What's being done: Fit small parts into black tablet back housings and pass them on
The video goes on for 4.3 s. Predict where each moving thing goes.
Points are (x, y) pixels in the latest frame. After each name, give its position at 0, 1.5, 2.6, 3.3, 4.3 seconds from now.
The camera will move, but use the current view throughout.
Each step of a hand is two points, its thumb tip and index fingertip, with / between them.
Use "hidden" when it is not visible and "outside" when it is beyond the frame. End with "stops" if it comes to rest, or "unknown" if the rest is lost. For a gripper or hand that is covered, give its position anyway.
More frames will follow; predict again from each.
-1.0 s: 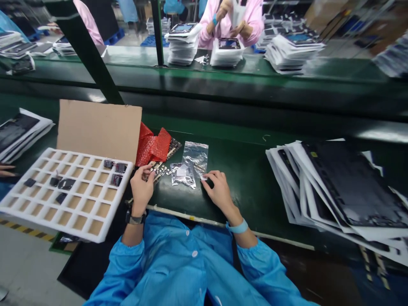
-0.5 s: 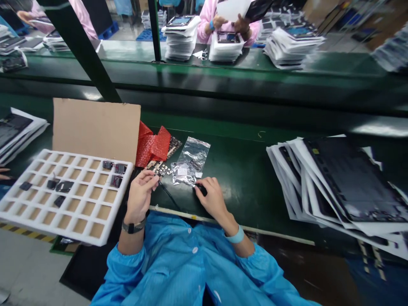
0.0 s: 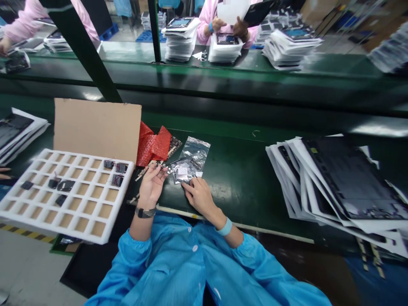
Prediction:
small circuit board with flex cable: (163, 168) (177, 170) (176, 168) (182, 174) (183, 173)
left hand: (161, 166)/(156, 164) (177, 167)/(171, 164) (175, 163)/(169, 164) (181, 169)/(173, 171) (181, 172)/(174, 173)
right hand: (186, 187)/(181, 185) (183, 175)/(182, 177) (194, 171)/(195, 172) (189, 179)/(189, 180) (192, 180)/(191, 182)

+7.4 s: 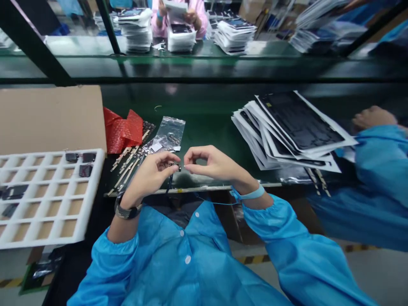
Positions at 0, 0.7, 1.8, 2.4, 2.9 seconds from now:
small circuit board with flex cable: (178, 167) (188, 162) (187, 166) (132, 191) (129, 179)
left hand: (180, 167)/(182, 164) (187, 161)/(188, 160) (188, 166)/(187, 166) (132, 185)/(127, 185) (130, 179)/(127, 181)
right hand: (186, 168)/(187, 169) (190, 165)/(190, 166) (186, 169)/(189, 170) (158, 154)/(153, 155) (150, 143)/(145, 138)

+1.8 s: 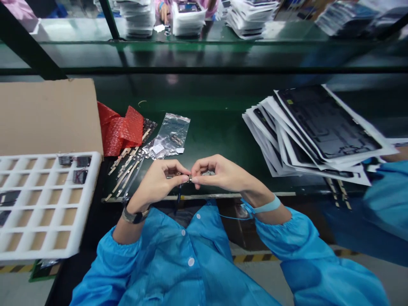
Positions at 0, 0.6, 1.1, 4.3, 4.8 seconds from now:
small circuit board with flex cable: (190, 178) (128, 204) (126, 186) (157, 152) (156, 153)
left hand: (191, 178)/(190, 177) (128, 198)/(123, 196) (127, 186)/(124, 188) (158, 150)/(152, 149) (154, 152)/(149, 147)
right hand: (189, 182)/(192, 182) (158, 158)/(153, 158) (150, 145)/(144, 139) unknown

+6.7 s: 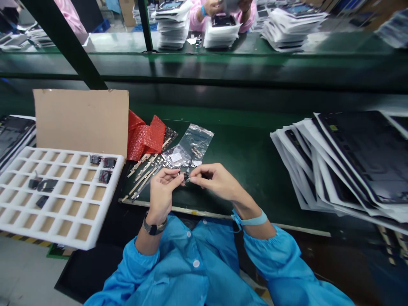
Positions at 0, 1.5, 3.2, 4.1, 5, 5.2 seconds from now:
small circuit board with flex cable: (187, 175) (189, 184) (181, 178) (190, 141) (251, 193) (251, 192)
small black speaker module: hidden (205, 184) (205, 184) hidden (245, 200) (247, 201)
black tablet housing on white sheet: (370, 156) (379, 150) (363, 153) (230, 174) (237, 171) (237, 171)
left hand: (185, 175)/(179, 171) (190, 185)/(180, 178) (181, 174)/(174, 171) (189, 137)/(182, 135) (255, 194)/(240, 186) (256, 192)/(241, 184)
right hand: (187, 179)/(189, 182) outside outside/(407, 200) (253, 197)/(252, 203) (249, 207)/(246, 191) (248, 208)/(238, 194)

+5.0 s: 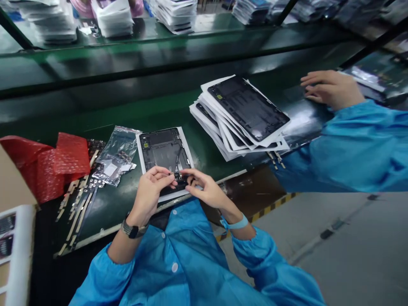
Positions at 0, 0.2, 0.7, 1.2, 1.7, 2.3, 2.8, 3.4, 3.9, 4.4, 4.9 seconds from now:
small circuit board with flex cable: (177, 175) (175, 175) (174, 180) (177, 183) stops
small black speaker module: (184, 180) (186, 180) (191, 180) (191, 178) (191, 180) (191, 181) (191, 181) (195, 183) (196, 178) stops
left hand: (178, 176)/(169, 174) (176, 174)/(167, 172) (176, 181)/(171, 178) (174, 188)/(176, 186) (173, 186)/(176, 185) (173, 186)/(175, 186) (172, 183)/(174, 183) (174, 183)/(175, 184) (176, 184)/(175, 184) (176, 183)/(173, 182) (177, 181)/(174, 181)
right hand: (183, 187)/(180, 173) (178, 190)/(172, 180) (192, 185)/(189, 177) (195, 177)/(192, 173) (197, 180)/(190, 180) (197, 188)/(192, 182) (195, 182)/(191, 177) (199, 180)/(193, 175) (192, 182)/(193, 172) (192, 179)/(192, 171) (194, 179)/(192, 174)

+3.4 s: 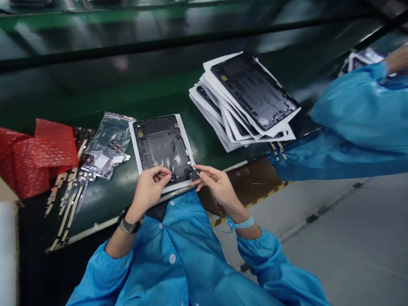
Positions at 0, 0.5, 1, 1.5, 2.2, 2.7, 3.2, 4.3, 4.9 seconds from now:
small circuit board with flex cable: (174, 175) (174, 176) (174, 177) (175, 175) (173, 173) (173, 172) (174, 172) (180, 169) (181, 167)
left hand: (171, 175)/(172, 176) (173, 176)/(173, 176) (173, 175)/(171, 174) (175, 174)/(172, 173) (173, 172)/(170, 171) (173, 171)/(170, 170) (174, 172)/(171, 171) (182, 168)/(178, 167) (182, 168)/(178, 165)
right hand: (199, 172)/(192, 167) (191, 175)/(192, 164) (191, 172)/(191, 162) (193, 171)/(191, 166) (195, 166)/(194, 176) (194, 167)/(194, 175) (195, 180)/(195, 179) (186, 171)/(190, 170) (186, 172)/(189, 166)

